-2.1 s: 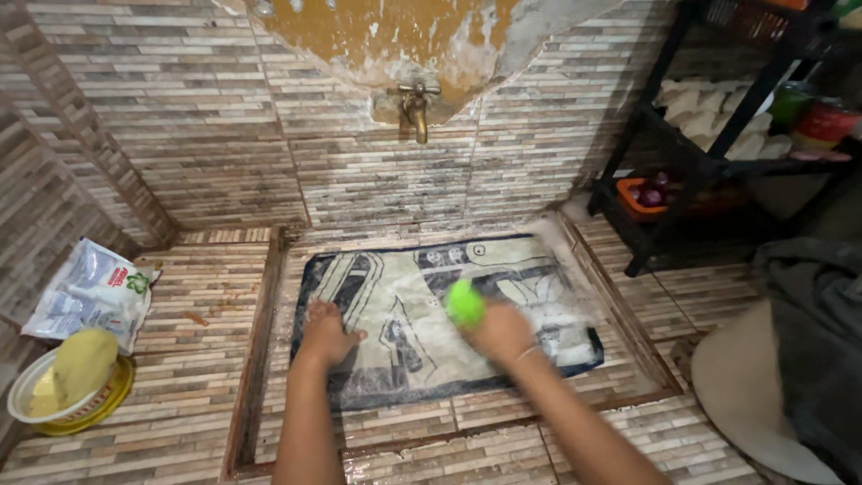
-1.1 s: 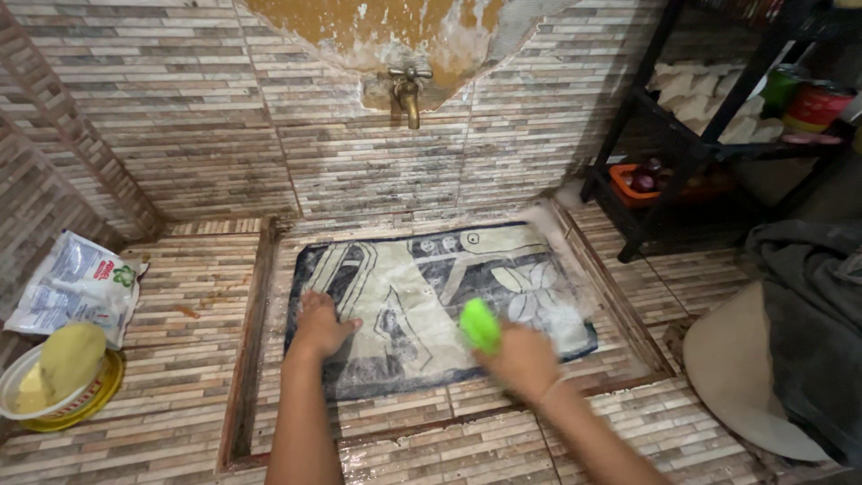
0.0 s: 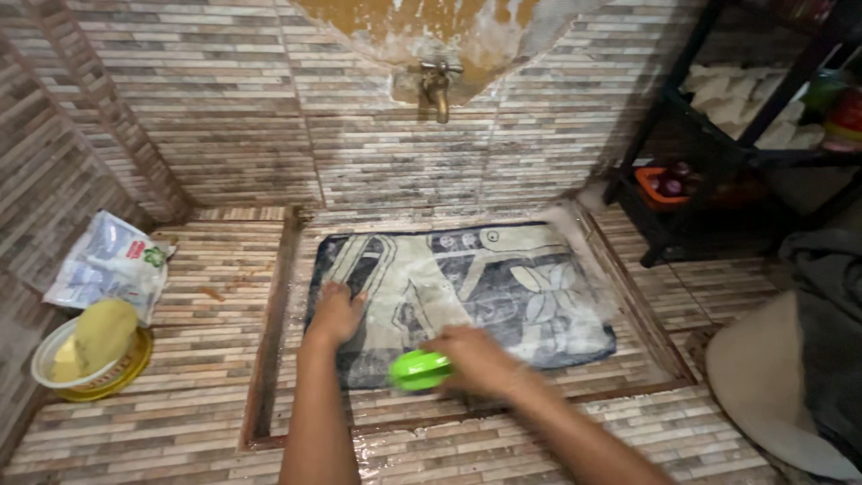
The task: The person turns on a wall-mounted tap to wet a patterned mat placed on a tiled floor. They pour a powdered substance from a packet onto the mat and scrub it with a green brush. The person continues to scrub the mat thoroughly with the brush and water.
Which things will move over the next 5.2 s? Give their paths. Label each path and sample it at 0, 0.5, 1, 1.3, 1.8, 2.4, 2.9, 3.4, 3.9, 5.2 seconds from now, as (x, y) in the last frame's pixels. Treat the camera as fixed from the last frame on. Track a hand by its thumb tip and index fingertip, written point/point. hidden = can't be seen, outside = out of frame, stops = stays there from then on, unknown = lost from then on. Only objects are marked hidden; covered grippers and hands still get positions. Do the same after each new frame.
green scrub brush: (422, 369) (497, 289) (454, 279) (457, 273) (520, 229) (342, 257) (524, 255) (477, 316) (490, 267) (351, 253)
left hand: (362, 294)/(341, 286) (362, 298)/(344, 290) (355, 292)/(343, 290) (356, 296)/(343, 289) (372, 322)/(344, 286) (370, 321)/(344, 281) (368, 317)/(340, 287) (479, 284)/(432, 263) (501, 289)/(478, 272) (363, 276)/(328, 241)
right hand: (439, 395)/(417, 348) (492, 317)/(505, 299) (443, 304)/(463, 291) (452, 295)/(468, 277) (505, 245)/(529, 241) (341, 279)/(363, 263) (504, 270)/(538, 264) (512, 294)/(531, 261) (504, 298)/(516, 260) (502, 302)/(516, 265)

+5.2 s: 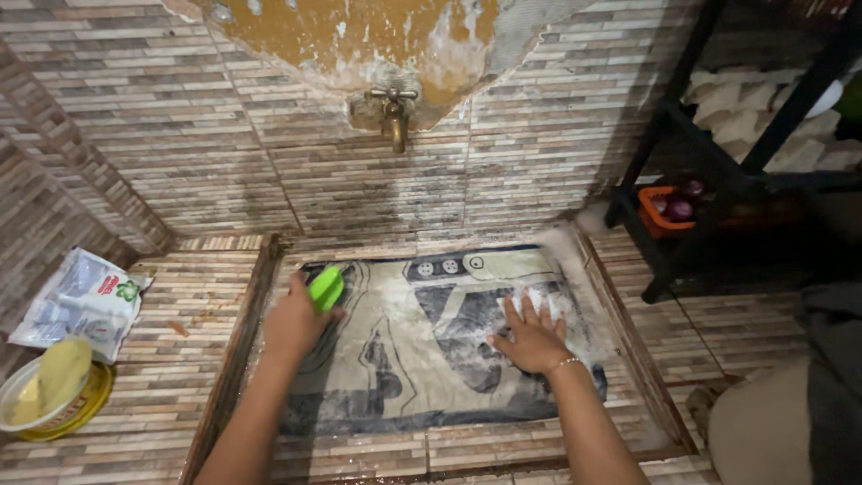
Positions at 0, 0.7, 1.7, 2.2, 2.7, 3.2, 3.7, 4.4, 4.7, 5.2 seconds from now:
green scrub brush: (325, 288) (450, 264) (471, 288) (268, 322) (471, 334) (304, 328) (485, 350) (316, 351) (461, 345) (367, 305)
left hand: (337, 313)/(301, 276) (451, 278)/(440, 280) (475, 306)/(465, 281) (287, 337)/(257, 310) (471, 356)/(460, 319) (315, 346)/(295, 318) (496, 381)/(478, 336) (331, 374)/(304, 337) (469, 371)/(459, 336) (374, 319)/(361, 307)
right hand: (488, 340)/(507, 298) (488, 339)/(505, 297) (488, 341)/(507, 297) (488, 342)/(507, 299) (489, 345)/(507, 301) (485, 343)/(504, 300) (495, 348)/(500, 303) (497, 343)/(500, 305) (509, 335)/(502, 304) (512, 329)/(511, 301)

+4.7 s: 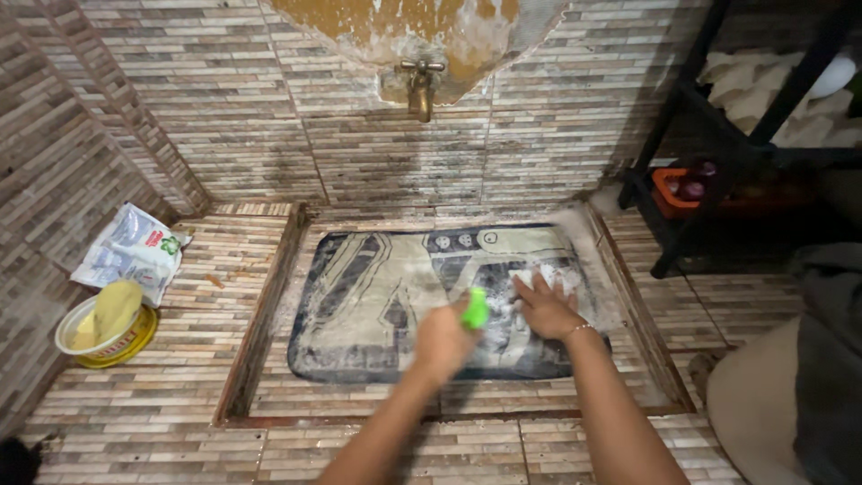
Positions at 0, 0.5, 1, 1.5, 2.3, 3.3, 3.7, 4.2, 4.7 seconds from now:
green scrub brush: (474, 310) (387, 272) (413, 282) (358, 251) (508, 237) (513, 257) (355, 261) (443, 281) (419, 282)
left hand: (481, 333)/(473, 302) (393, 285)/(381, 274) (418, 302)/(408, 273) (365, 270)/(351, 255) (508, 253)/(494, 248) (514, 274)/(505, 251) (359, 255)/(350, 265) (446, 289)/(434, 285) (418, 289)/(413, 278)
right hand: (520, 309)/(514, 280) (522, 302)/(523, 277) (515, 302)/(520, 275) (513, 302)/(518, 274) (530, 295)/(542, 271) stops

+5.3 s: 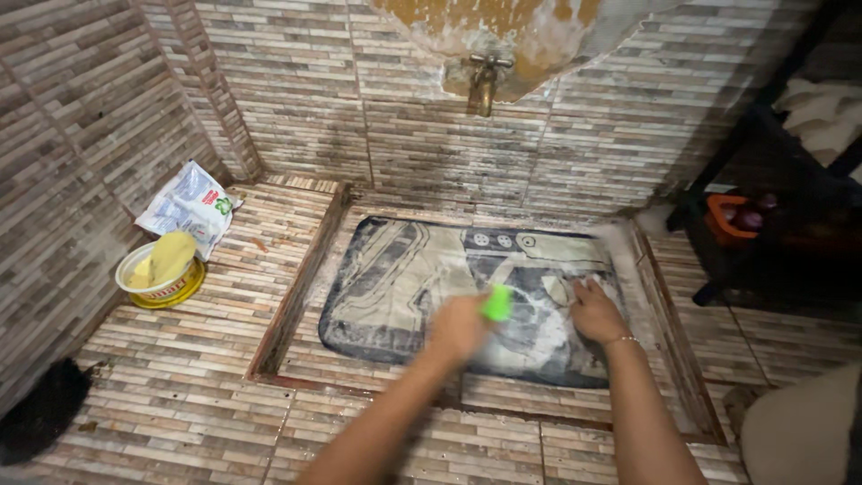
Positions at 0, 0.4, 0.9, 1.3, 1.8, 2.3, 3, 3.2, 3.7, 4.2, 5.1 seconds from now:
green scrub brush: (497, 304) (353, 278) (566, 350) (439, 287) (453, 271) (582, 287) (374, 224) (411, 225) (605, 242) (539, 220) (374, 223)
left hand: (496, 323)/(492, 300) (364, 298)/(347, 265) (568, 375)/(570, 335) (443, 308)/(433, 280) (457, 284)/(445, 270) (587, 303)/(569, 290) (385, 237)/(369, 214) (418, 239)/(406, 221) (607, 252)/(607, 233) (548, 226)/(533, 222) (380, 235)/(365, 214)
right hand: (574, 302)/(574, 278) (568, 305)/(576, 282) (573, 303)/(572, 281) (578, 301)/(578, 284) (574, 301)/(579, 282) (597, 284)/(598, 277) (545, 311)/(557, 278) (545, 311)/(558, 278) (549, 317)/(557, 302) (543, 311)/(585, 284) (546, 315)/(586, 285)

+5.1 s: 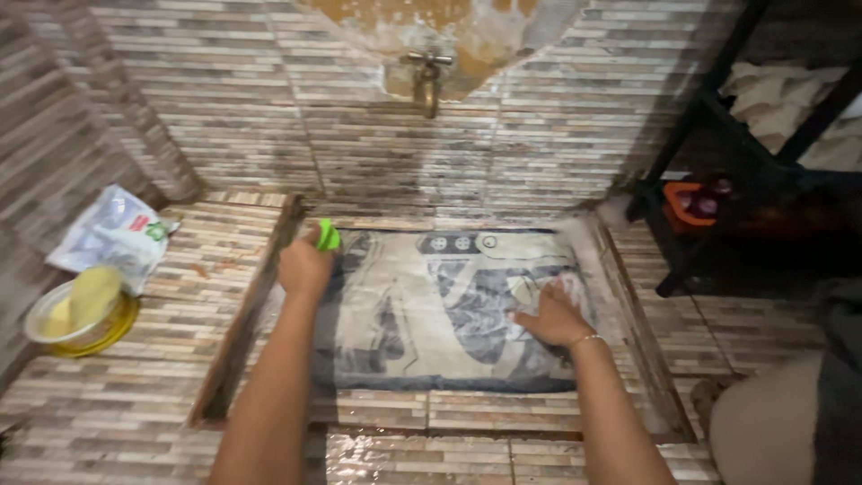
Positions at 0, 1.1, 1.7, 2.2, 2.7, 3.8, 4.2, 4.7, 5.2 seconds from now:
green scrub brush: (327, 237) (376, 292) (339, 280) (461, 308) (454, 320) (449, 333) (478, 326) (351, 272) (526, 288)
left hand: (335, 249)/(317, 228) (384, 311)/(370, 281) (348, 296)/(333, 267) (464, 328)/(455, 302) (455, 340)/(449, 308) (452, 356)/(447, 317) (483, 354)/(474, 333) (363, 291)/(344, 264) (529, 304)/(527, 275)
right hand: (512, 318)/(550, 284) (516, 318)/(547, 287) (515, 318)/(550, 287) (549, 288)/(548, 281) (559, 289)/(559, 281) (550, 295)/(550, 291) (548, 295)/(552, 284) (540, 297)/(546, 286) (562, 293)/(574, 268)

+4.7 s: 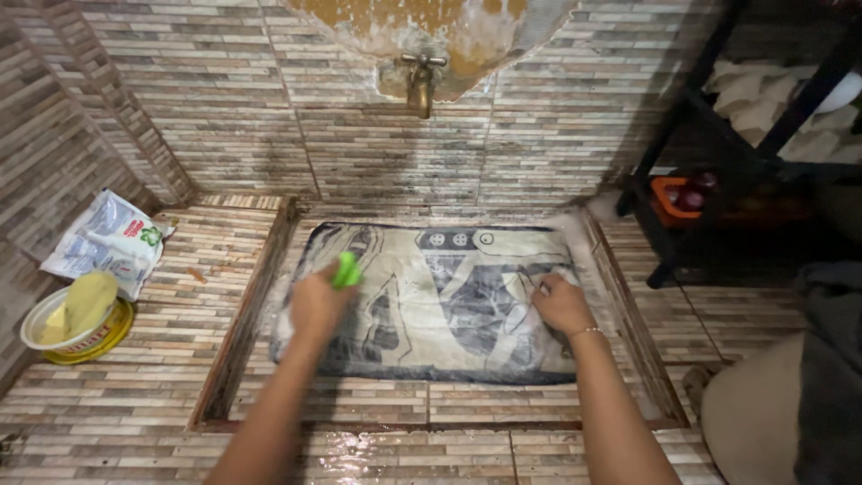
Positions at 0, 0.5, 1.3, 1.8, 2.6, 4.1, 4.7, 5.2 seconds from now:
green scrub brush: (346, 271) (520, 282) (412, 217) (568, 245) (405, 222) (405, 264) (426, 305) (415, 288)
left hand: (358, 289)/(339, 263) (523, 298)/(521, 270) (421, 230)/(403, 222) (567, 257)/(572, 227) (410, 239)/(398, 215) (405, 275)/(399, 260) (366, 303)/(333, 265) (369, 323)/(337, 277)
right hand: (534, 292)/(539, 281) (555, 287)/(566, 262) (541, 281)/(554, 263) (547, 282)/(554, 269) (549, 286)/(560, 267) (537, 292)/(554, 269) (481, 290)/(491, 267) (405, 315)/(431, 258)

